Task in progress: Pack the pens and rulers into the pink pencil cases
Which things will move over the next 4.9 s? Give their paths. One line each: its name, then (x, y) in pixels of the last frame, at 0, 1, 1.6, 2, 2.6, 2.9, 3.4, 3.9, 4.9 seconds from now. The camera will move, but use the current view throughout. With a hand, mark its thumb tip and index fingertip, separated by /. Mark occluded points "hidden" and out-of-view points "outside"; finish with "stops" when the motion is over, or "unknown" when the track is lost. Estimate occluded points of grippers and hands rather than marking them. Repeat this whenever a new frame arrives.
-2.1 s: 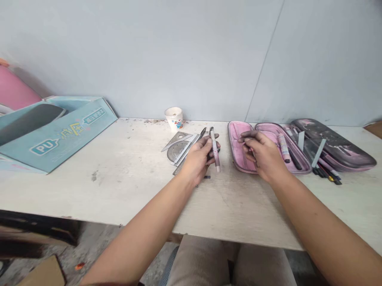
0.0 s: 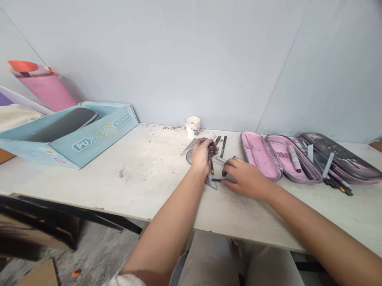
pale pink pen: (211, 164) (234, 156) (231, 147) (221, 142) (257, 145) (254, 151) (252, 153) (253, 153) (248, 156)
small dark ink cartridge: (217, 180) (239, 153) (235, 136) (223, 131) (236, 151) hidden hidden hidden hidden
left hand: (213, 141)/(209, 142) (238, 159)/(243, 155) (233, 149)/(233, 142) (224, 144)/(224, 138) (233, 157)/(237, 151) (235, 160)/(240, 156) stops
right hand: (224, 180)/(225, 176) (251, 151)/(247, 148) (236, 149)/(239, 130) (232, 170)/(229, 167) (277, 145)/(271, 144) (272, 150)/(265, 148) (268, 152)/(261, 150) (268, 153)/(260, 150) (263, 152)/(262, 160)

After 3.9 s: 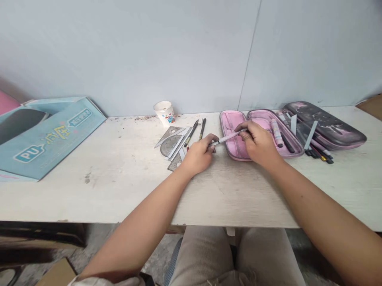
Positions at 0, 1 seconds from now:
right hand: (243, 135)/(235, 133) (237, 134)/(238, 144)

